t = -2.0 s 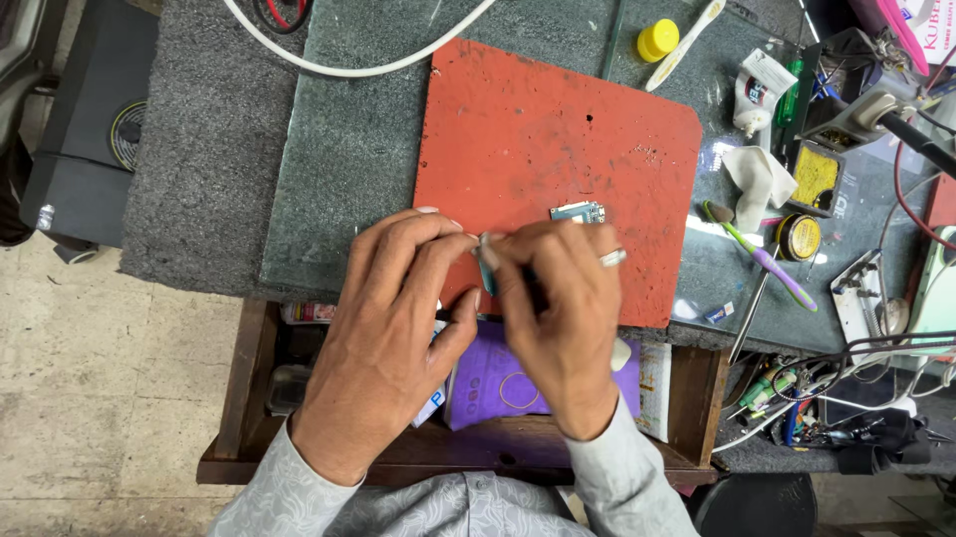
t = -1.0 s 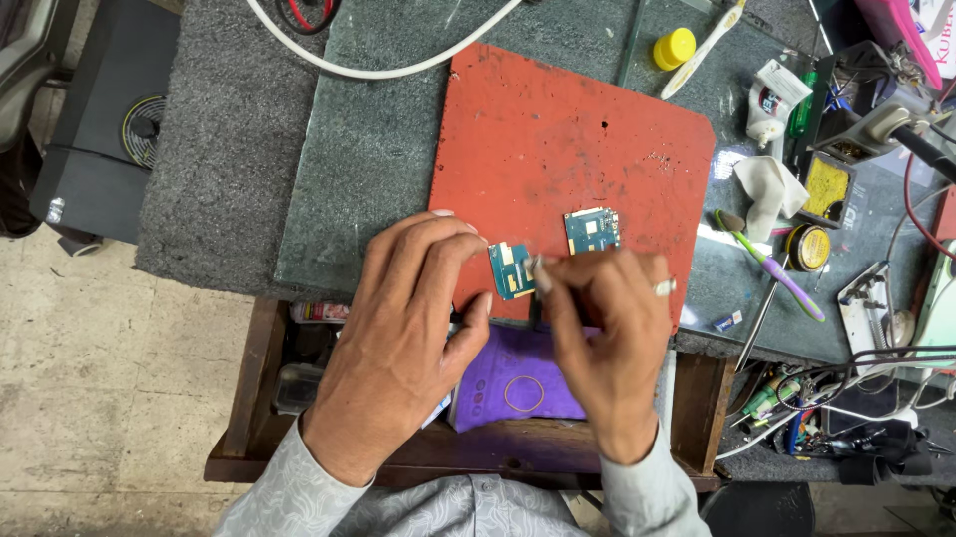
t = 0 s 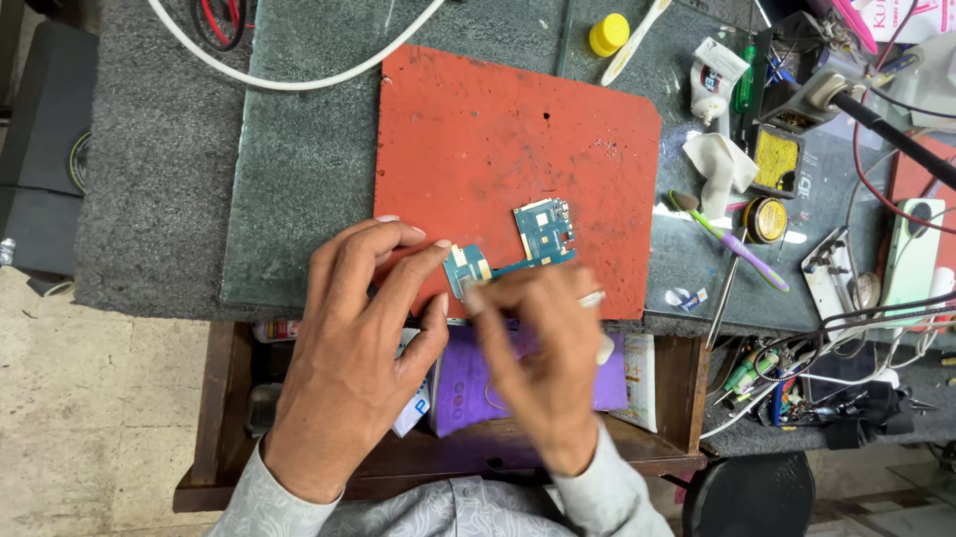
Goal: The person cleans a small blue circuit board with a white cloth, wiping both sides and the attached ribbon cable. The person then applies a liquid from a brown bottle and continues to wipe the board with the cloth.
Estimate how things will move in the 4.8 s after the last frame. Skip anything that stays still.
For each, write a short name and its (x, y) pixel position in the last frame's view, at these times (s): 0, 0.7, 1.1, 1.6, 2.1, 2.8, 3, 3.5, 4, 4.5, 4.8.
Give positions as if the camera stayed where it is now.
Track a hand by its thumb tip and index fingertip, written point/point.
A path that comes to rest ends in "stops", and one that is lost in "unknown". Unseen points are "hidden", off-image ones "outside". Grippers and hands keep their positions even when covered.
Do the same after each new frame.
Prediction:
small blue circuit board: (541, 245) (542, 244) (544, 236) (541, 243) (546, 231) (511, 269) (543, 231) (544, 241) (552, 241) (547, 235) (548, 232)
small wad of white cloth: (472, 291) (489, 283) (536, 264) (508, 275) (531, 252) (515, 208) (543, 251) (565, 229) (575, 205) (558, 181) (578, 203)
left hand: (444, 304)/(442, 246) (443, 306)/(445, 247) (449, 304)/(449, 247) (449, 302)/(448, 247) (481, 311)/(453, 251) (480, 306)/(450, 249) (478, 310)/(450, 254) (481, 311)/(458, 254) (553, 283)/(539, 200) (549, 276)/(535, 198) (546, 272)/(535, 196)
right hand: (499, 273)/(513, 284) (511, 277)/(522, 290) (524, 260)/(536, 274) (521, 250)/(536, 265) (541, 261)/(548, 268) (530, 226)/(543, 231) (550, 244)/(559, 248) (569, 240)/(581, 248) (577, 215)/(589, 217) (567, 194)/(581, 198) (574, 212)/(584, 215)

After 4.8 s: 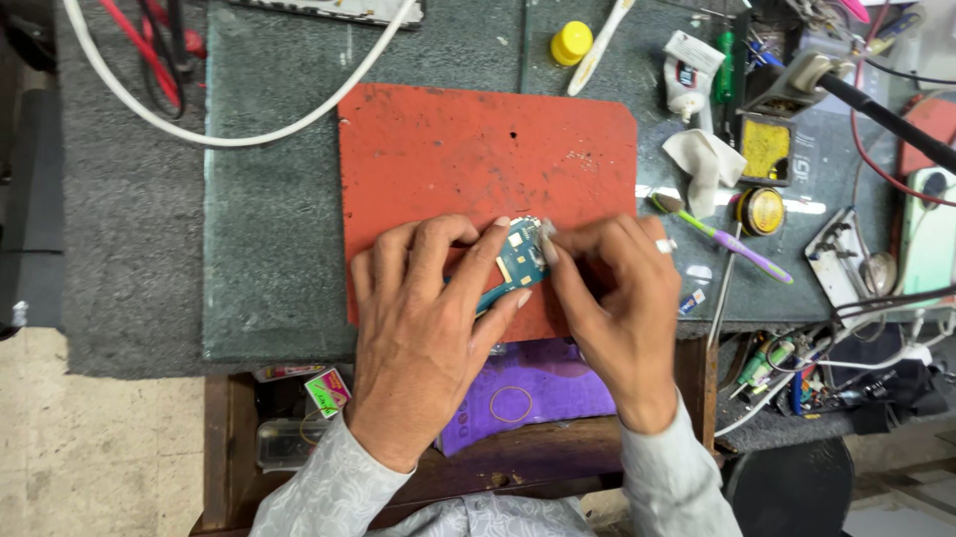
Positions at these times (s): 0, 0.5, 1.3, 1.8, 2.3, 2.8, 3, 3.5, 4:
small blue circuit board: (518, 264) (517, 265) (512, 267) (512, 269) (515, 268) (512, 271) (515, 272) (508, 277) (503, 277)
small wad of white cloth: (547, 231) (535, 207) (548, 227) (539, 204) (528, 206) (536, 207) (567, 248) (508, 236) (493, 219)
left hand: (521, 304)/(500, 230) (522, 304)/(502, 229) (517, 305)/(497, 232) (517, 305)/(496, 231) (520, 308)/(497, 233) (518, 307)/(496, 232) (519, 309)/(500, 234) (517, 309)/(492, 231) (515, 309)/(484, 254)
right hand: (544, 241)/(554, 243) (542, 230)/(553, 231) (545, 248)/(555, 248) (537, 231)/(547, 230) (537, 223)/(548, 225) (537, 230)/(548, 231) (559, 271)/(567, 269) (520, 236)/(523, 233) (511, 237)/(523, 237)

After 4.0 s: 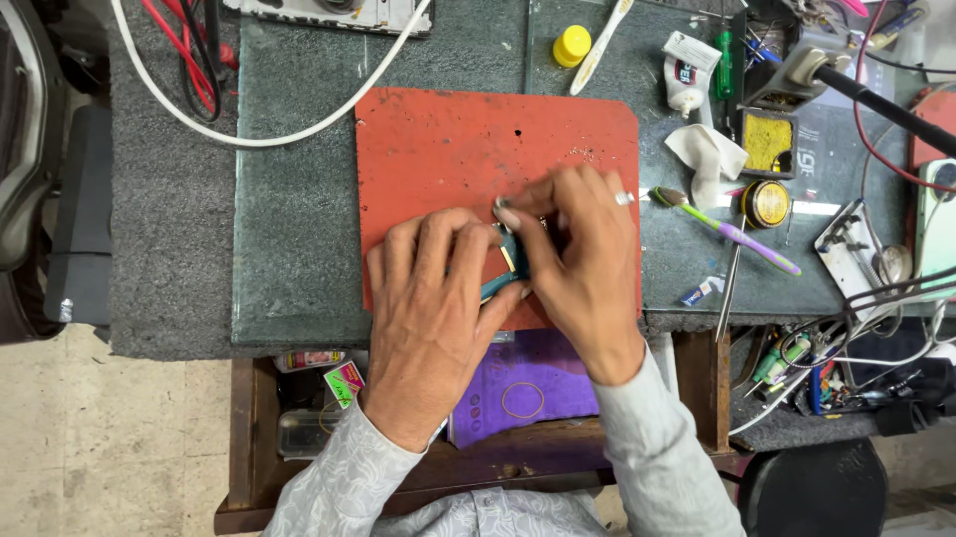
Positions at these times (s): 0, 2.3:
small blue circuit board: (511, 261) (572, 256)
small wad of white cloth: (502, 207) (603, 237)
left hand: (523, 291)/(492, 238) outside
right hand: (520, 224)/(530, 223) (608, 244)/(615, 225)

